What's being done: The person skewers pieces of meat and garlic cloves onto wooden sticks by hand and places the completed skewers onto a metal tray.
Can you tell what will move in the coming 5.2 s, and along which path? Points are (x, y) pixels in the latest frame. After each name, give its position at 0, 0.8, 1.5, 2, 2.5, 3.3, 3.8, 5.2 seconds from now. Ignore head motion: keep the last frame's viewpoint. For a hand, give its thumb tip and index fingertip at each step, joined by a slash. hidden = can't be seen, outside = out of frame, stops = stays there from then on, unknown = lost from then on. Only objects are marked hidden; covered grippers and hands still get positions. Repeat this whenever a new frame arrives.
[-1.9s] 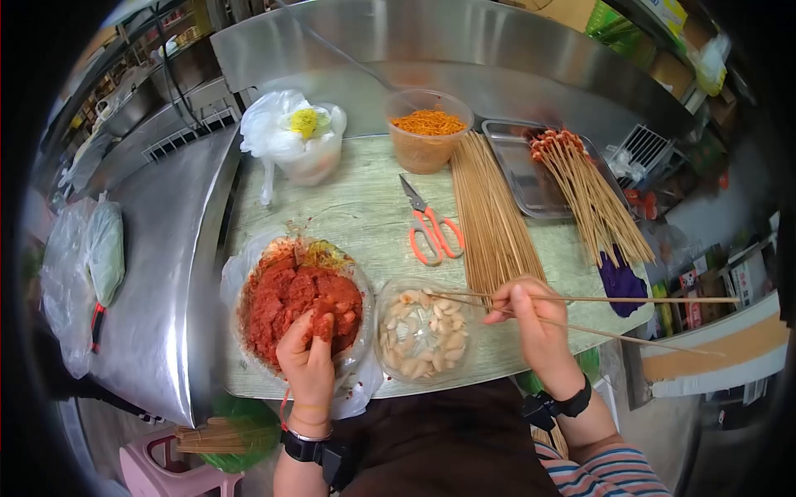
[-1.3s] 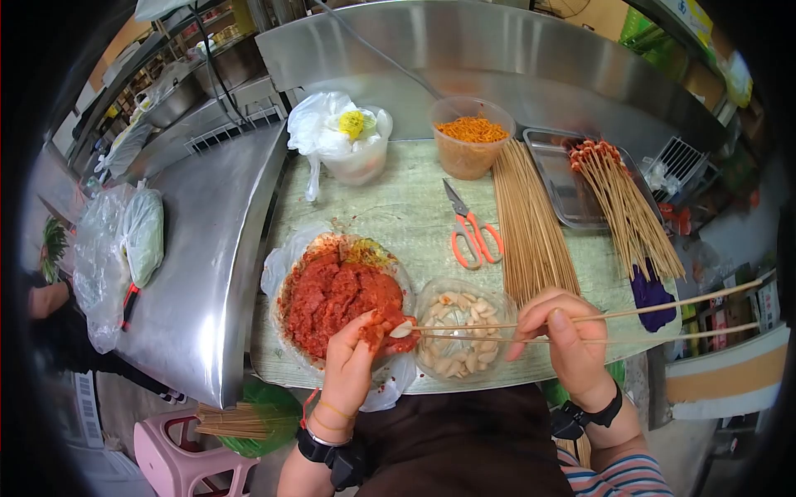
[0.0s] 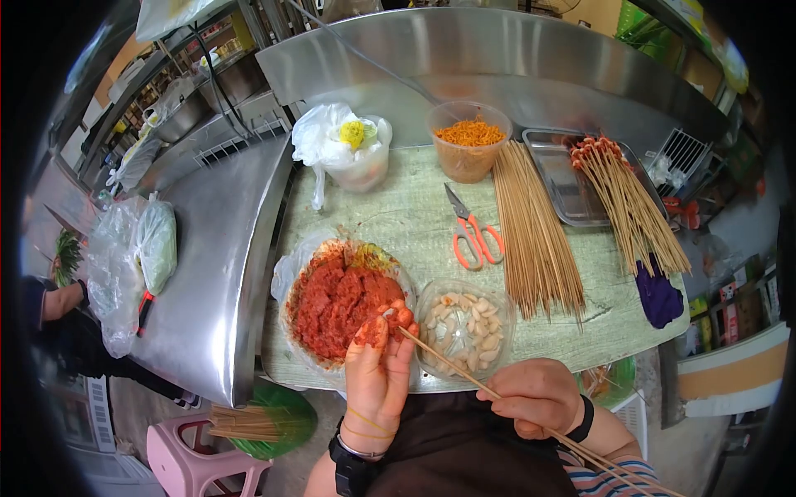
pair of wooden skewers: (537, 420) (555, 408) (506, 407) (523, 401) (509, 406) (482, 402) (484, 368) (510, 316)
piece of red marinated meat: (393, 322) (394, 322) (373, 310) (374, 314) (372, 319) (356, 313) (353, 308) (336, 300)
peeled garlic clove: (389, 313) (393, 314) (373, 303) (372, 306) (374, 310) (361, 304) (360, 302) hidden
left hand: (377, 325)/(384, 307) (381, 323)/(389, 309) (363, 316)/(367, 300) (361, 317)/(365, 302) (365, 321)/(368, 305) (352, 313)/(352, 300) (350, 310)/(348, 294) (327, 311)/(314, 291)
right hand: (509, 417)/(499, 406) (521, 401)/(504, 387) (462, 403)/(456, 380) (479, 395)/(468, 377) (465, 396)/(459, 381) (426, 380)/(422, 366) (434, 355)/(431, 341) (581, 317)/(568, 304)

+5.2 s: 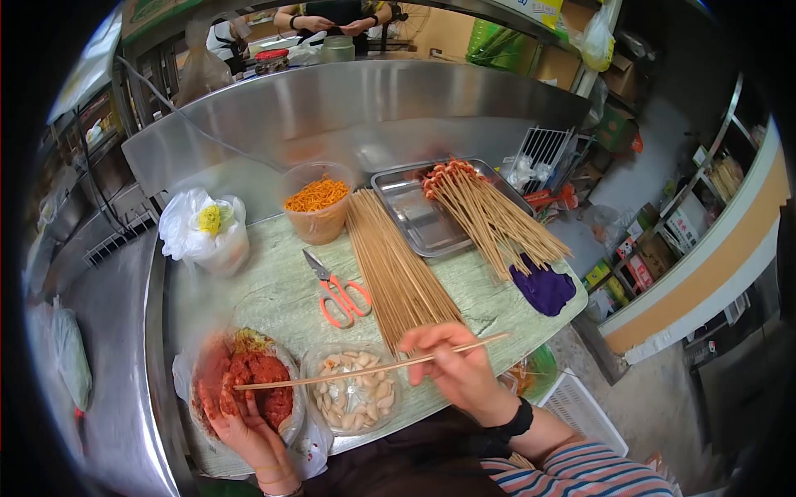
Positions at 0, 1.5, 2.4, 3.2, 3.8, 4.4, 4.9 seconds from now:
pair of wooden skewers: (371, 370) (362, 378) (365, 392) (402, 332) (496, 205) hidden hidden
piece of red marinated meat: (229, 389) (232, 395) (246, 388) (264, 327) (450, 163) hidden hidden
peeled garlic clove: hidden (231, 389) (242, 383) (263, 326) hidden hidden hidden
left hand: (224, 401)/(208, 385) (231, 399)/(206, 385) (249, 393)/(235, 378) (232, 398)/(215, 380) (238, 396)/(229, 371) (240, 404)/(223, 383) (239, 400)/(225, 381)
right hand: (440, 351)/(424, 343) (464, 352)/(448, 356) (424, 378)/(412, 386) (485, 334)/(466, 333) (518, 203)/(508, 200) (388, 273)/(403, 264) (401, 242)/(404, 249)

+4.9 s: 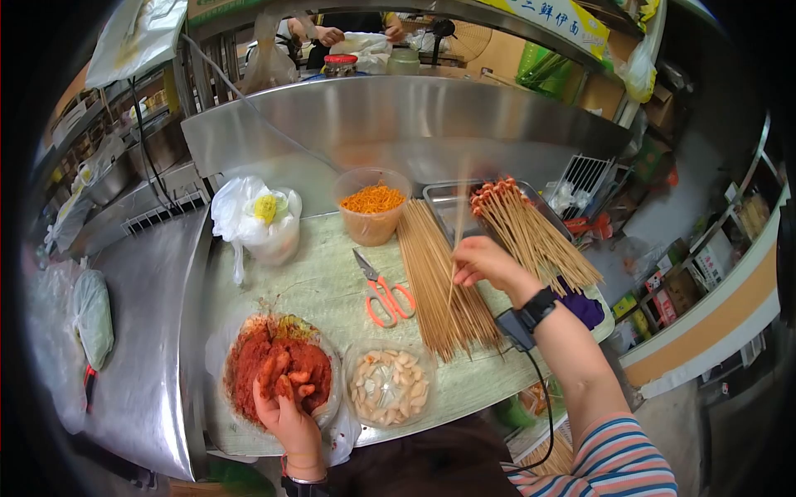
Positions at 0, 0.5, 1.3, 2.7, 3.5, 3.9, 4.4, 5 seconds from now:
pair of wooden skewers: (459, 236) (474, 288) (450, 375) (484, 356) (503, 359) (495, 345) (473, 335) (478, 368)
piece of red marinated meat: hidden hidden hidden (262, 383) (297, 380) (305, 383) (313, 389) (309, 379)
peeled garlic clove: hidden hidden hidden hidden hidden (369, 382) (341, 383) (313, 370)
left hand: (282, 381)/(269, 361) (229, 387)/(218, 363) (253, 387)/(245, 372) (270, 386)/(265, 369) (299, 379)/(298, 370) (308, 381)/(308, 371) (318, 386)/(320, 370) (304, 379)/(308, 366)
right hand: (453, 252)/(456, 259) (461, 301)/(453, 303) (449, 357)/(431, 372) (477, 338)/(456, 350) (433, 367)/(428, 379) (440, 347)/(435, 369) (473, 308)/(451, 339) (471, 355)/(444, 374)

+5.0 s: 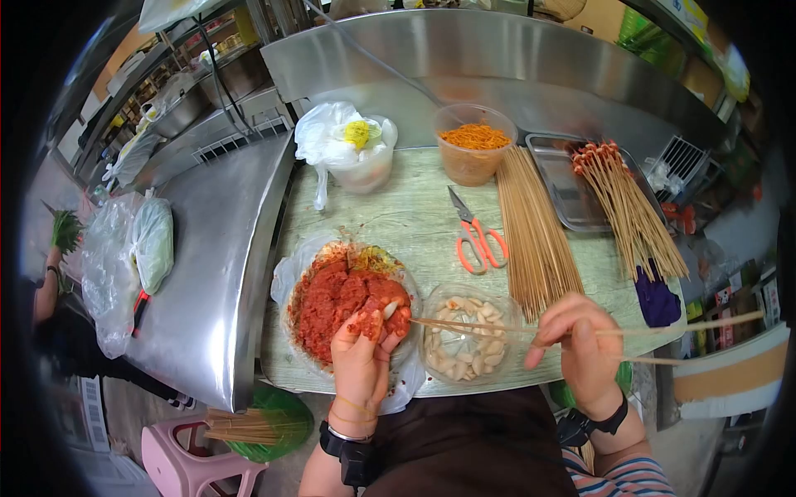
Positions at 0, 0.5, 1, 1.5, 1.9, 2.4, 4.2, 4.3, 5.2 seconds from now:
pair of wooden skewers: (585, 340) (558, 369) (556, 366) (547, 367) (528, 409) hidden hidden (644, 205) hidden
piece of red marinated meat: (386, 319) (387, 321) (386, 316) (385, 310) (379, 312) hidden hidden (618, 144) hidden
right hand: (583, 324)/(545, 339) (556, 353)/(521, 358) (541, 348)/(511, 353) (522, 350)/(499, 353) (471, 387)/(457, 378) (436, 375)/(433, 369) unknown

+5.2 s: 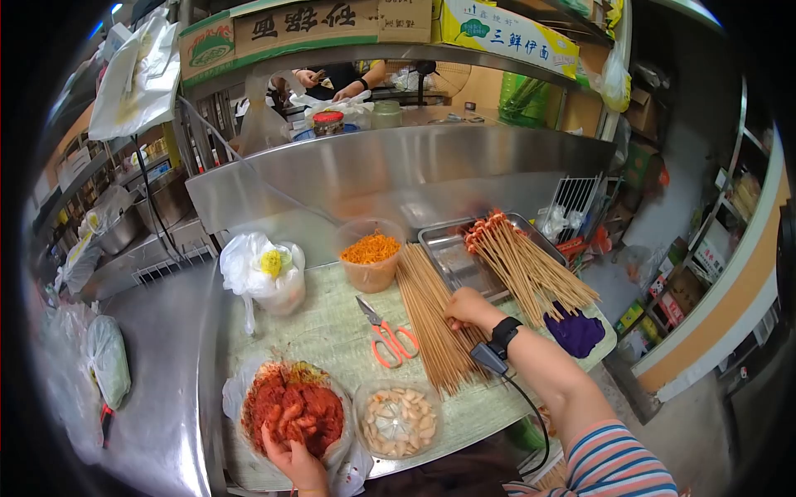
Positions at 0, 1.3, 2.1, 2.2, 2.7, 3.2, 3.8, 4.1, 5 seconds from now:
pair of wooden skewers: hidden (459, 358) (500, 390) (502, 390) (505, 393) (514, 385) (500, 376) (492, 381) (430, 386)
piece of red marinated meat: hidden hidden hidden hidden (281, 425) (290, 425) (310, 422) (313, 421) (323, 436)
left hand: (292, 431)/(272, 411) (235, 432)/(227, 418) (297, 418)/(294, 414) (295, 413)/(294, 413) (282, 423)/(289, 414) (289, 419)/(287, 412) (313, 415)/(310, 403) (315, 419)/(312, 407) (318, 432)/(333, 423)
right hand: (449, 314)/(451, 319) (425, 396)/(424, 396) (482, 376)/(471, 395) (487, 376)/(474, 395) (494, 377)/(480, 394) (494, 370)/(478, 382) (441, 375)/(436, 387) (439, 375)/(436, 389) (440, 355)/(421, 377)

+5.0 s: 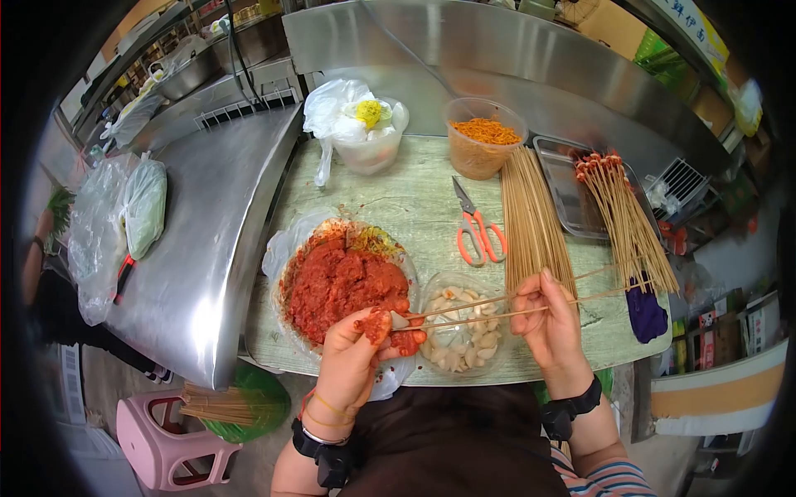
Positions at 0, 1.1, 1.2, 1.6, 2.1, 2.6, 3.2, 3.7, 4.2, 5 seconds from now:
pair of wooden skewers: (529, 303) (533, 310) (546, 320) (545, 359) (552, 364) (543, 396) (525, 389) (506, 411) (492, 395) (613, 261)
piece of red marinated meat: (382, 327) (377, 315) (374, 312) (377, 308) (383, 311) (380, 307) (376, 308) (373, 308) (356, 296) (543, 160)
peeled garlic clove: (398, 321) (377, 304) (372, 301) (371, 298) (376, 301) (374, 298) (372, 298) (371, 297) (363, 285) (543, 157)
left hand: (379, 320)/(400, 313) (370, 314)/(375, 293) (362, 311)/(369, 291) stops
right hand: (552, 271)/(524, 289) (577, 271)/(554, 287) (578, 296)/(545, 312) (580, 355)/(541, 357) (563, 351)/(531, 355) (522, 400)/(506, 382) (505, 401)/(497, 382) (467, 406)/(471, 390) (436, 369)/(434, 359) (627, 265)/(609, 247)

